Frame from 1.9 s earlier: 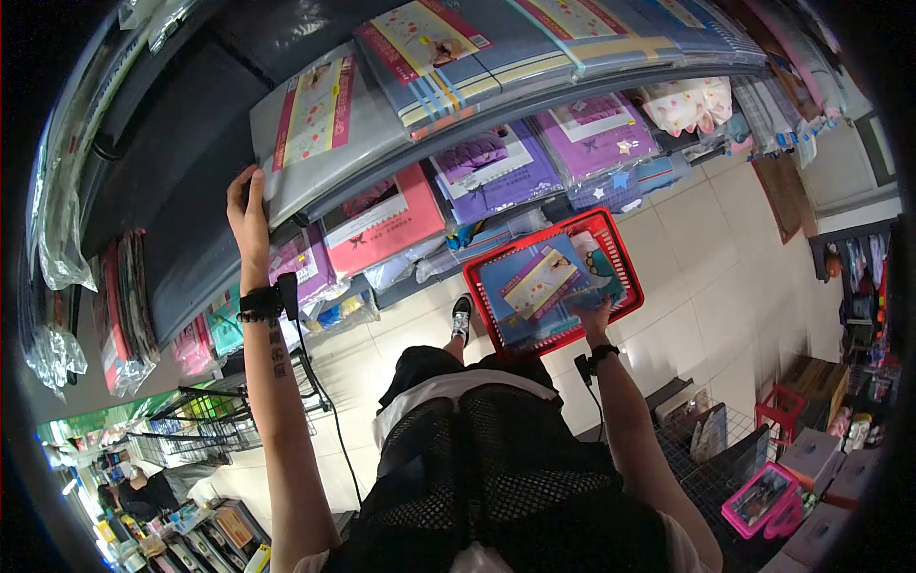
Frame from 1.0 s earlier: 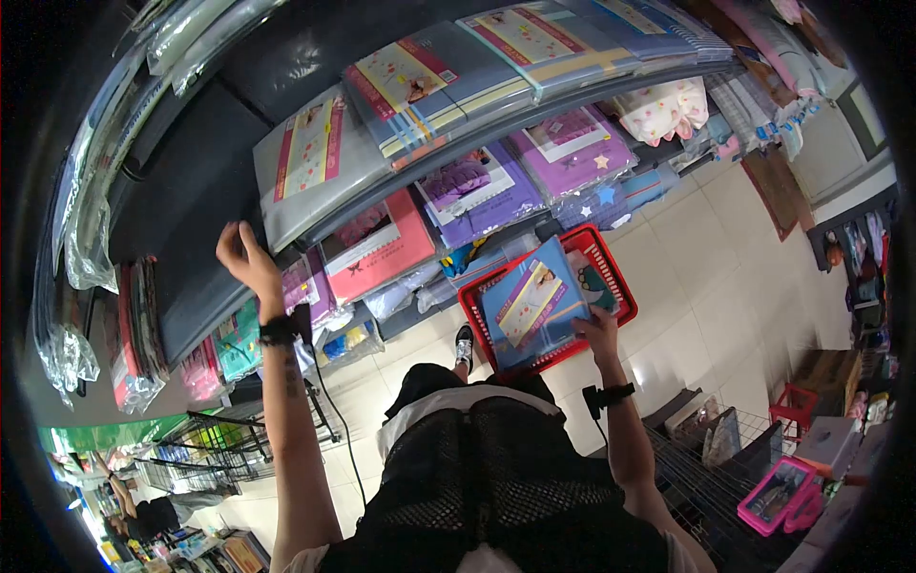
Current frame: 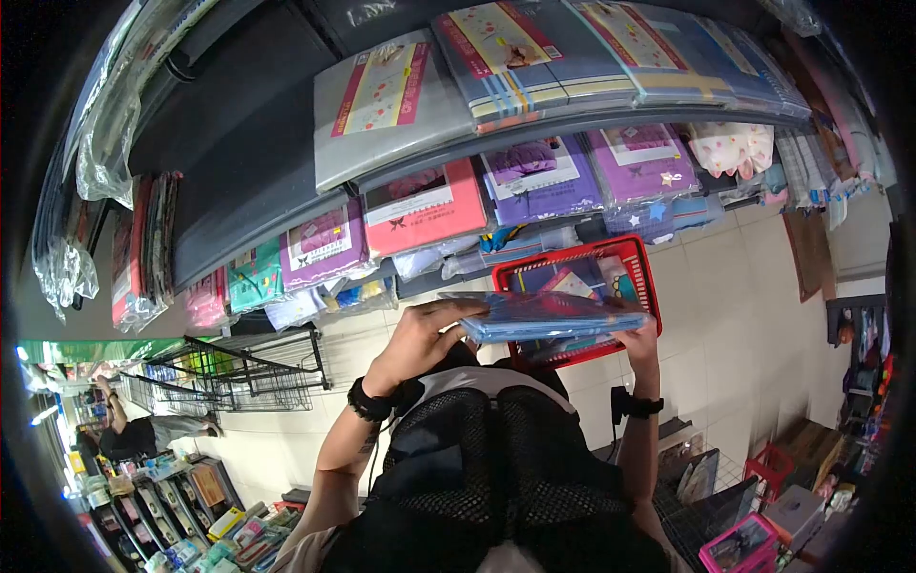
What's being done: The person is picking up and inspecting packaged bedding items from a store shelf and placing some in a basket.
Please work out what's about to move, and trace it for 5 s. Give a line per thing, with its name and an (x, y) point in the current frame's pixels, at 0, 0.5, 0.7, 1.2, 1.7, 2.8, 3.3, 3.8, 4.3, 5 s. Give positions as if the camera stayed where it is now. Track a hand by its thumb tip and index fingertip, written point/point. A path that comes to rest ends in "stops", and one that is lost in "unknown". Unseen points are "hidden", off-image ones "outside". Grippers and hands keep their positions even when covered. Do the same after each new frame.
light blue bedsheet pack with orange stripe: (551, 315) (550, 330) (550, 331) (596, 306) (541, 299) (446, 218) (361, 117) (376, 101) stops
left hand: (467, 330)/(481, 308) (491, 341)/(503, 307) (489, 341)/(495, 298) (464, 344)/(454, 283) (436, 308)/(435, 280) (382, 325)/(331, 247) (333, 229)/(288, 187) (351, 179)/(320, 135) (353, 177)/(314, 127) (387, 536)/outside
right hand: (609, 326)/(612, 302) (596, 345)/(601, 320) (603, 334)/(607, 319) (608, 343)/(615, 319) (586, 352)/(588, 322) (573, 294)/(565, 261) (415, 157)/(399, 162) (536, 282)/(525, 283) (571, 357)/(566, 352) (577, 355)/(575, 351)

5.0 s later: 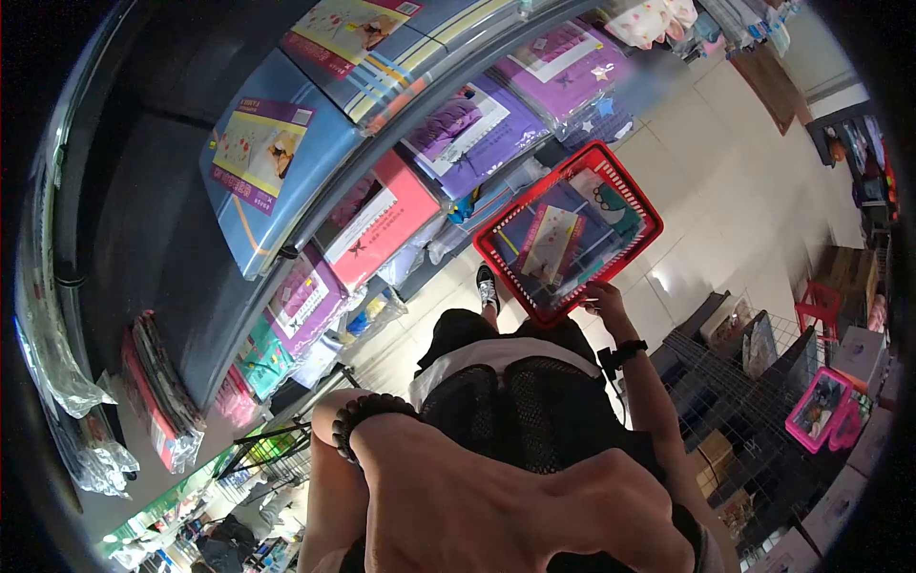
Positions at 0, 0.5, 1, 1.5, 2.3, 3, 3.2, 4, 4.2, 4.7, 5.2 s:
navy checked bedsheet pack: (550, 244) (550, 244) (550, 244) (550, 244) (541, 253) (379, 381) (335, 393) (241, 331) (225, 305) (212, 267) (216, 268)
left hand: outside (529, 474)/(579, 343) (216, 278)/(205, 284) (219, 274)/(207, 281) (215, 279)/(213, 289) (289, 430)/(290, 405) (297, 453)/(286, 431) (252, 423)/(243, 399) (244, 395)/(219, 385) (221, 354)/(194, 348) (229, 350)/(185, 338)
right hand: (590, 287)/(586, 283) (598, 276)/(594, 272) (596, 238)/(614, 217) (588, 255)/(609, 222) (590, 279)/(594, 258) (436, 387)/(422, 345) (361, 402)/(351, 363) (286, 375)/(267, 332) (265, 355)/(252, 316) (272, 294)/(280, 291) (495, 325)/(500, 323)

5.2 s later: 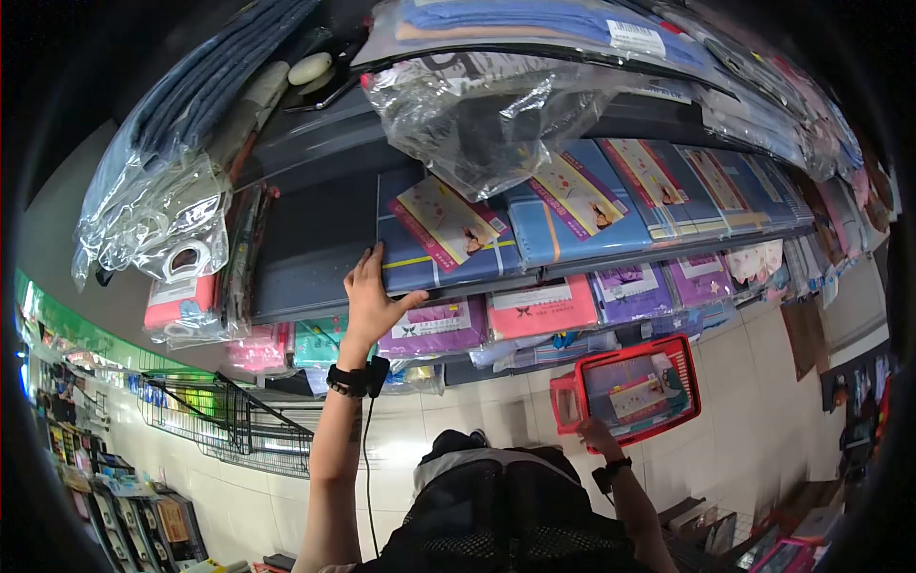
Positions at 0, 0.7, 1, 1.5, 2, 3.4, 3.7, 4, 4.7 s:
grey-blue plaid bedsheet pack: (630, 395) (630, 395) (630, 395) (630, 395) (637, 385) (611, 398) (593, 398) (541, 405) (492, 423)
left hand: (424, 295)/(382, 245) (368, 240)/(364, 244) (374, 241)/(372, 245) (382, 241)/(375, 254) (375, 239)/(372, 248) (372, 245)/(368, 244) (419, 377)/(419, 377) (453, 388)/(440, 358) (427, 374)/(425, 365)
right hand: (574, 429)/(576, 430) (607, 449)/(609, 447) (613, 444)/(615, 443) (609, 427)/(610, 426) (607, 418)/(609, 426) (643, 412)/(637, 414) (638, 436)/(629, 421) (609, 451)/(597, 427) (580, 460)/(566, 437)

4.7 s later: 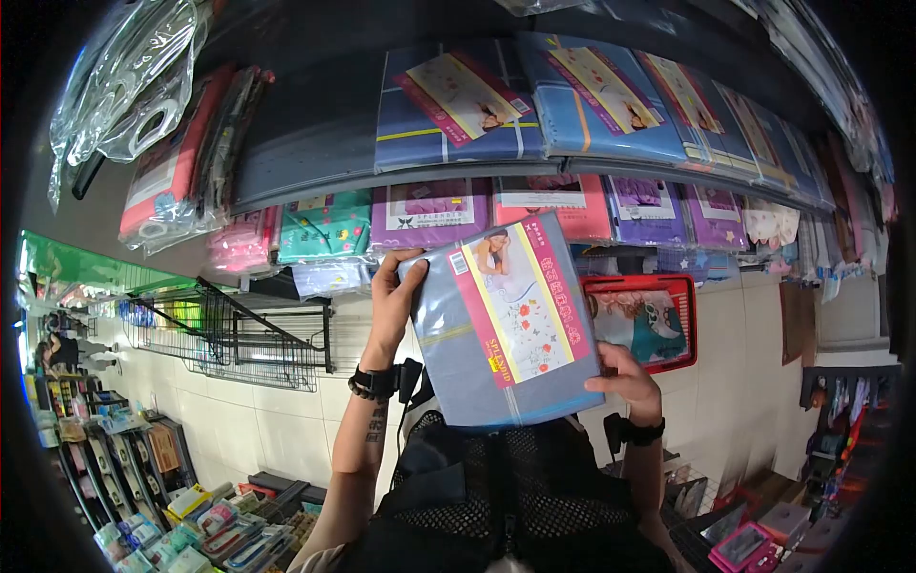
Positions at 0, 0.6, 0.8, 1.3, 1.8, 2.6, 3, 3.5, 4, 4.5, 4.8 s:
grey-blue plaid bedsheet pack: (504, 321) (500, 323) (499, 322) (474, 295) (443, 134) (465, 93) (458, 93) (464, 87) (455, 88) stops
left hand: (423, 263)/(422, 253) (415, 266)/(414, 257) (412, 266)/(413, 256) (370, 257)/(347, 224) (410, 240)/(360, 171) (408, 160)/(387, 119) (367, 102)/(379, 94) (362, 106)/(377, 92) (359, 101)/(362, 100) (387, 98)/(378, 106) (401, 113)/(374, 130)
right hand: (588, 385)/(575, 356) (584, 386)/(571, 353) (584, 387)/(570, 353) (574, 388)/(569, 327) (525, 181)/(515, 170) (591, 349)/(588, 349) (592, 389)/(588, 388) (604, 366)/(606, 363) (613, 352)/(613, 346) (602, 368)/(610, 360) (602, 370)/(607, 365)

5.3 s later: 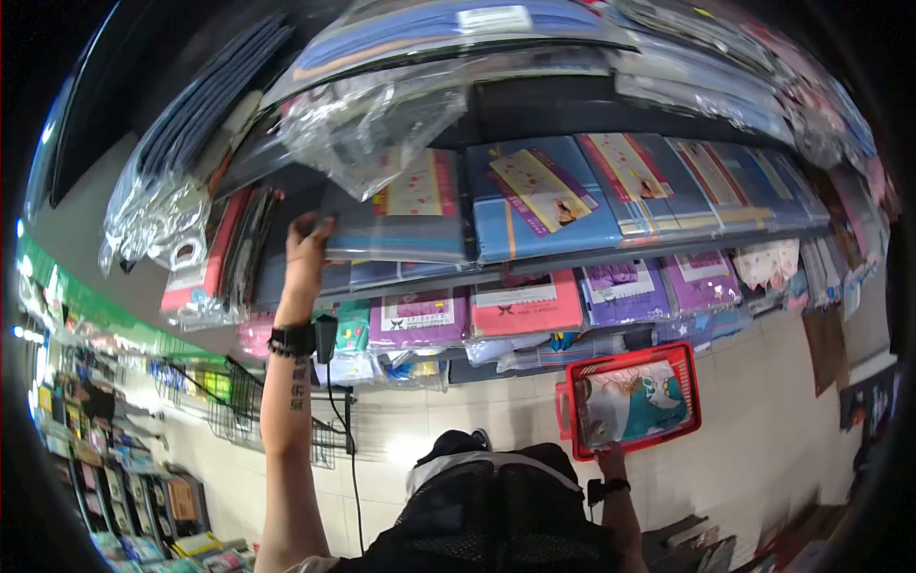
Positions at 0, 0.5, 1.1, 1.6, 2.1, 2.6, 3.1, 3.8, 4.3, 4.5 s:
navy checked bedsheet pack: (386, 274) (386, 274) (386, 274) (386, 274) (386, 274) (386, 274) (386, 274) (414, 217) (473, 195) (515, 192)
grey-blue plaid bedsheet pack: (396, 208) (512, 189) (627, 170) (644, 177) stops
left hand: (329, 219)/(317, 213) (458, 212)/(442, 203) (613, 176)/(602, 165) (670, 251)/(661, 190) (668, 242)/(670, 194) (669, 240)/(669, 195) (475, 253)/(433, 222) (346, 238)/(335, 241) (379, 232)/(365, 217) (446, 217)/(430, 207)
right hand: (596, 449)/(600, 442) (610, 447)/(606, 447) (628, 472)/(623, 471) (630, 481)/(635, 479) (635, 473)/(633, 473) (633, 460)/(631, 461) (630, 443)/(631, 446) (611, 457)/(628, 441) (614, 449)/(625, 443) (627, 435)/(628, 439)

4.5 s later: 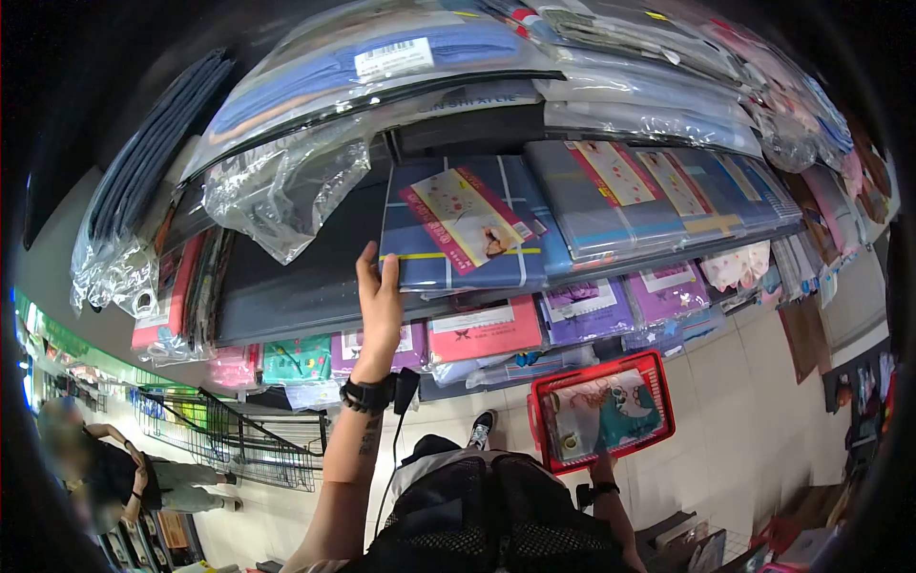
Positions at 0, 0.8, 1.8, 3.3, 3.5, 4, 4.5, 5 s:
navy checked bedsheet pack: (461, 222) (492, 214) stops
teal and white printed pack: (604, 414) (604, 414) (604, 418) (591, 450) (544, 457) (340, 483) (297, 301) (332, 273)
left hand: (385, 259)/(372, 245) (473, 288)/(458, 240) (460, 275)/(434, 240) (489, 442)/(491, 450) (458, 459)/(469, 463) (277, 481)/(297, 479) (237, 371)/(242, 356) (303, 357)/(275, 318)
right hand: (599, 448)/(601, 452) (593, 453)/(594, 456) (575, 451)/(581, 451) (624, 469)/(616, 459) (581, 478)/(575, 469) (399, 498)/(391, 471) (355, 368)/(358, 339) (402, 334)/(406, 311)

